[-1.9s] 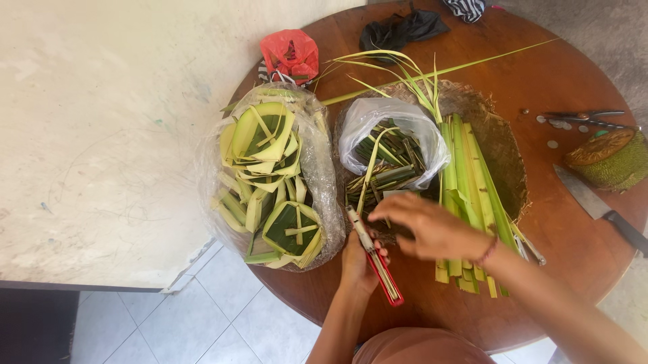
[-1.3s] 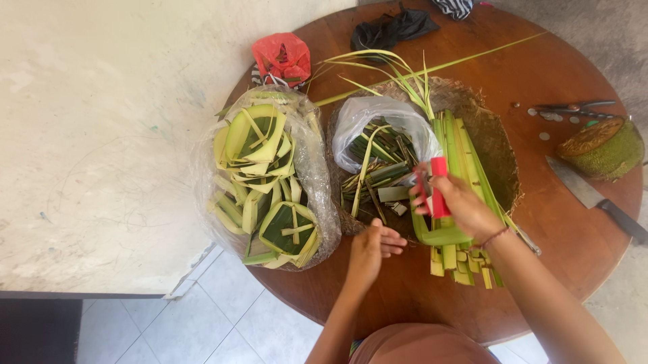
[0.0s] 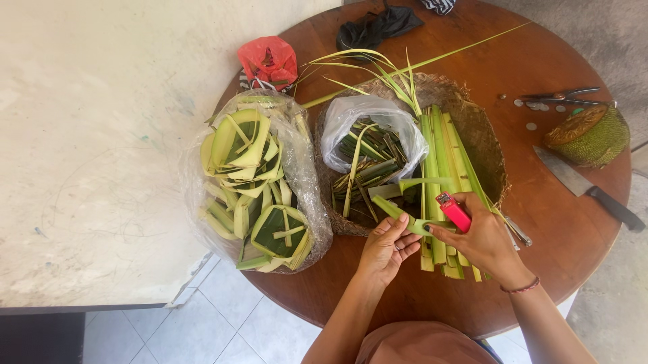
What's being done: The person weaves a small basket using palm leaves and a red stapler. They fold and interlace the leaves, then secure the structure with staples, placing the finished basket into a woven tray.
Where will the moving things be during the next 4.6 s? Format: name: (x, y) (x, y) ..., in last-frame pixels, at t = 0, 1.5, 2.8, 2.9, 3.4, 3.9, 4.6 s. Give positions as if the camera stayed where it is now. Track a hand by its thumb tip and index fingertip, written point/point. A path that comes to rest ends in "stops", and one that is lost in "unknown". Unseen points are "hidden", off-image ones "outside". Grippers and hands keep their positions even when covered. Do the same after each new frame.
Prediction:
red stapler: (454, 212) (431, 243) (477, 205) (472, 207) (469, 207) (463, 202) (448, 215)
light green palm leaf basket frame: (420, 209) (450, 224) (433, 237) (432, 236) (436, 234) (438, 233) (455, 246)
left hand: (402, 218)/(404, 224) (415, 238)/(419, 228) (410, 219)/(409, 197) (402, 214)/(406, 191) (410, 209)/(410, 197) (412, 203)/(415, 200) (430, 212)/(433, 204)
right hand: (432, 230)/(456, 200) (432, 254)/(443, 234) (456, 211)/(462, 193) (456, 213)/(464, 193) (461, 209)/(464, 192) (449, 217)/(464, 183) (449, 221)/(455, 208)

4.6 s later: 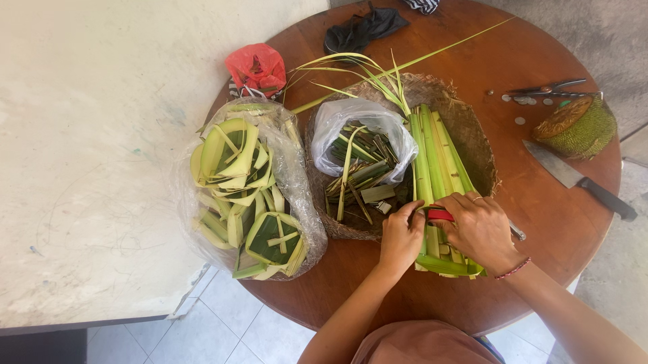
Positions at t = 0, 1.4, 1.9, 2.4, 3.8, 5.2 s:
red stapler: (438, 214) (437, 171) (414, 179) (370, 179) (380, 163) (380, 180)
light green palm leaf basket frame: (446, 246) (434, 226) stops
dark green leaf square: hidden (396, 188) (389, 197) (334, 184) (352, 195) (352, 193)
left hand: (420, 213)/(423, 204) (395, 194)/(394, 182) (383, 190)/(384, 188) (331, 183)/(330, 178) (355, 190)/(351, 181) (358, 192)/(356, 186)
right hand: (439, 221)/(444, 207) (411, 182)/(417, 163) (398, 190)/(401, 169) (378, 186)/(370, 170) (366, 180)/(369, 167) (373, 195)/(370, 160)

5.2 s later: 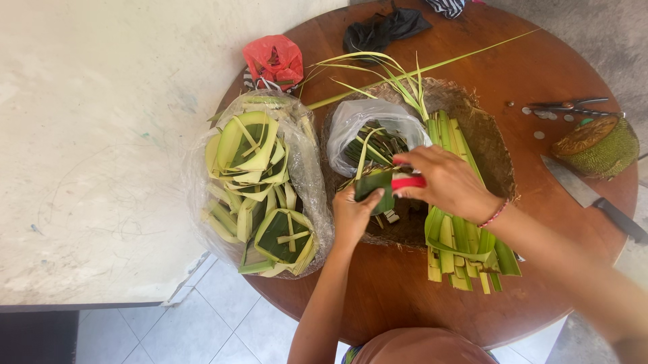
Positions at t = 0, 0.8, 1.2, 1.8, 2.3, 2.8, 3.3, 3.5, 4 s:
red stapler: (408, 182) (407, 211) (411, 189) (396, 177) (399, 208) (408, 186) (415, 186) (415, 187) (396, 173)
dark green leaf square: (375, 192) (372, 181) (359, 180) (362, 195) (345, 197) (348, 196) (346, 196) (343, 196) (368, 197)
dark green leaf square: (373, 184) (368, 172) (353, 172) (360, 186) (341, 188) (346, 187) (343, 187) (340, 186) (364, 187)
left hand: (381, 192)/(379, 186) (376, 177)/(372, 173) (362, 176)/(361, 173) (364, 187)/(365, 183) (345, 191)/(346, 188) (350, 191)/(350, 188) (348, 191)/(347, 188) (344, 190)/(344, 189) (364, 190)/(367, 187)
right hand: (400, 197)/(400, 161) (397, 201)/(394, 199) (403, 176)/(395, 176) (386, 186)/(383, 165) (411, 201)/(402, 194) (417, 190)/(410, 184) (424, 201)/(423, 187) (423, 201)/(425, 188) (395, 192)/(396, 184)

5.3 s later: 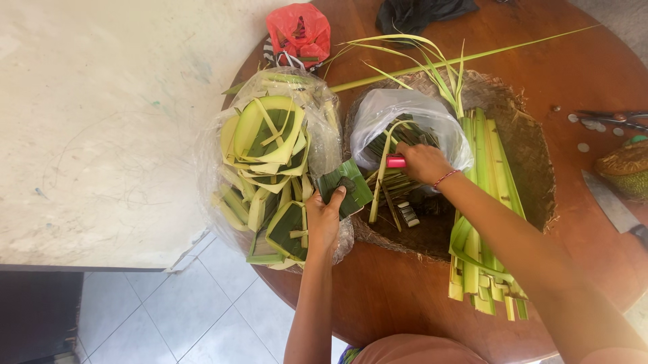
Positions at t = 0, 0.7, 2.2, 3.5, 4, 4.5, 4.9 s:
red stapler: (396, 162) (453, 154) (450, 226) (453, 248) (461, 221) (481, 228) (475, 256)
dark green leaf square: (343, 189) (359, 191) (421, 218) (422, 218) (424, 207) (424, 217) (444, 239)
dark green leaf square: (338, 180) (354, 181) (421, 202) (424, 204) (422, 205) (420, 206) (445, 226)
short thin palm leaf strip: hidden hidden (404, 209) (410, 206) (413, 210) (416, 214) (433, 226)
short thin palm leaf strip: hidden hidden hidden (419, 232) (429, 202) (436, 205) (467, 229)
left hand: (342, 188)/(344, 182) (357, 190)/(359, 187) (418, 216)/(421, 211) (420, 213)/(424, 211) (430, 218)/(436, 214) (421, 224)/(424, 220) (443, 240)/(447, 239)
right hand: (407, 166)/(404, 154) (436, 170)/(445, 171) (445, 231)/(445, 216) (449, 247)/(448, 225) (439, 217)/(434, 219) (481, 209)/(463, 216) (467, 257)/(453, 240)

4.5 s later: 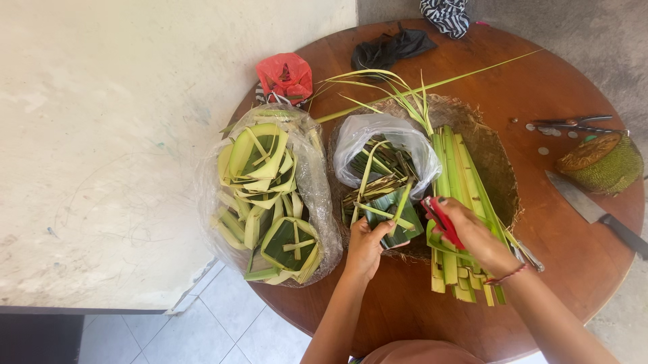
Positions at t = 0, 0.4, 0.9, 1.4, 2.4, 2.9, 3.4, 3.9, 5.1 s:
red stapler: (443, 222) (442, 249) (440, 246) (503, 210) (464, 231) (470, 226) (488, 213) (473, 221) (460, 223)
light green palm leaf basket frame: (456, 233) (456, 233) (456, 233) (456, 233) (451, 252) (439, 256) (440, 209) (425, 218) (431, 224)
dark green leaf square: (393, 217) (415, 236) (417, 234) (450, 214) (443, 255) (434, 257) (434, 211) (420, 218) (428, 225)
dark green leaf square: (389, 207) (414, 224) (417, 222) (450, 201) hidden hidden hidden hidden hidden
short thin palm leaf strip: (386, 215) (403, 225) (409, 221) (443, 206) (446, 248) (434, 249) (431, 207) (415, 213) (425, 217)
short thin palm leaf strip: (402, 205) (433, 225) (432, 227) (455, 208) (435, 255) (430, 260) (445, 203) (435, 205) (437, 214)
left hand: (391, 223)/(394, 220) (413, 237)/(417, 236) (408, 231)/(417, 229) (425, 205)/(436, 206) (445, 210)/(447, 214) (445, 214)/(442, 218) (427, 218)/(429, 214) (419, 220)/(422, 218) (423, 222)/(421, 219)
right hand: (439, 204)/(429, 215) (434, 250)/(423, 237) (433, 238)/(427, 236) (477, 217)/(487, 196) (473, 243)/(452, 213) (451, 245)/(460, 219) (460, 214)/(473, 210) (447, 222)/(461, 214) (451, 226)/(457, 219)

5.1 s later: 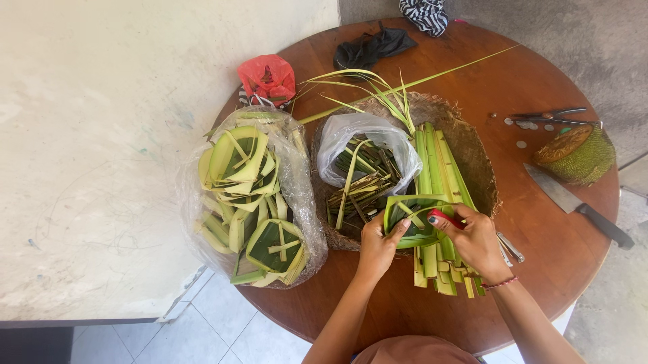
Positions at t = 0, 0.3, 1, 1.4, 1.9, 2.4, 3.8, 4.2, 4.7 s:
red stapler: (443, 218) (441, 217) (402, 212) (425, 203) (409, 220) (407, 222) (470, 232) (495, 227) (459, 243)
light green palm leaf basket frame: (415, 220) (409, 213) (393, 225) (396, 213) (400, 239) (386, 241) (230, 152) stops
dark green leaf square: (414, 221) (407, 213) (393, 229) (396, 213) (400, 241) (386, 241) (231, 155) stops
short thin palm leaf strip: (410, 214) (404, 207) (398, 209) (394, 210) (391, 227) (387, 246) hidden hidden hidden
short thin palm leaf strip: (421, 210) (412, 210) (401, 217) (394, 221) (384, 232) (374, 244) hidden hidden hidden
left hand: (407, 219)/(406, 216) (386, 212)/(387, 217) (388, 212)/(383, 200) (371, 205)/(368, 201) (378, 225)/(387, 210) (376, 220)/(377, 206) (445, 247)/(433, 224) (429, 241)/(423, 221) (439, 254)/(423, 219)
right hand: (435, 222)/(441, 215) (433, 219)/(440, 207) (411, 213)/(409, 198) (417, 209)/(422, 185) (412, 229)/(401, 206) (403, 232)/(400, 203) (460, 247)/(480, 221) (486, 240)/(504, 216) (447, 258)/(467, 230)

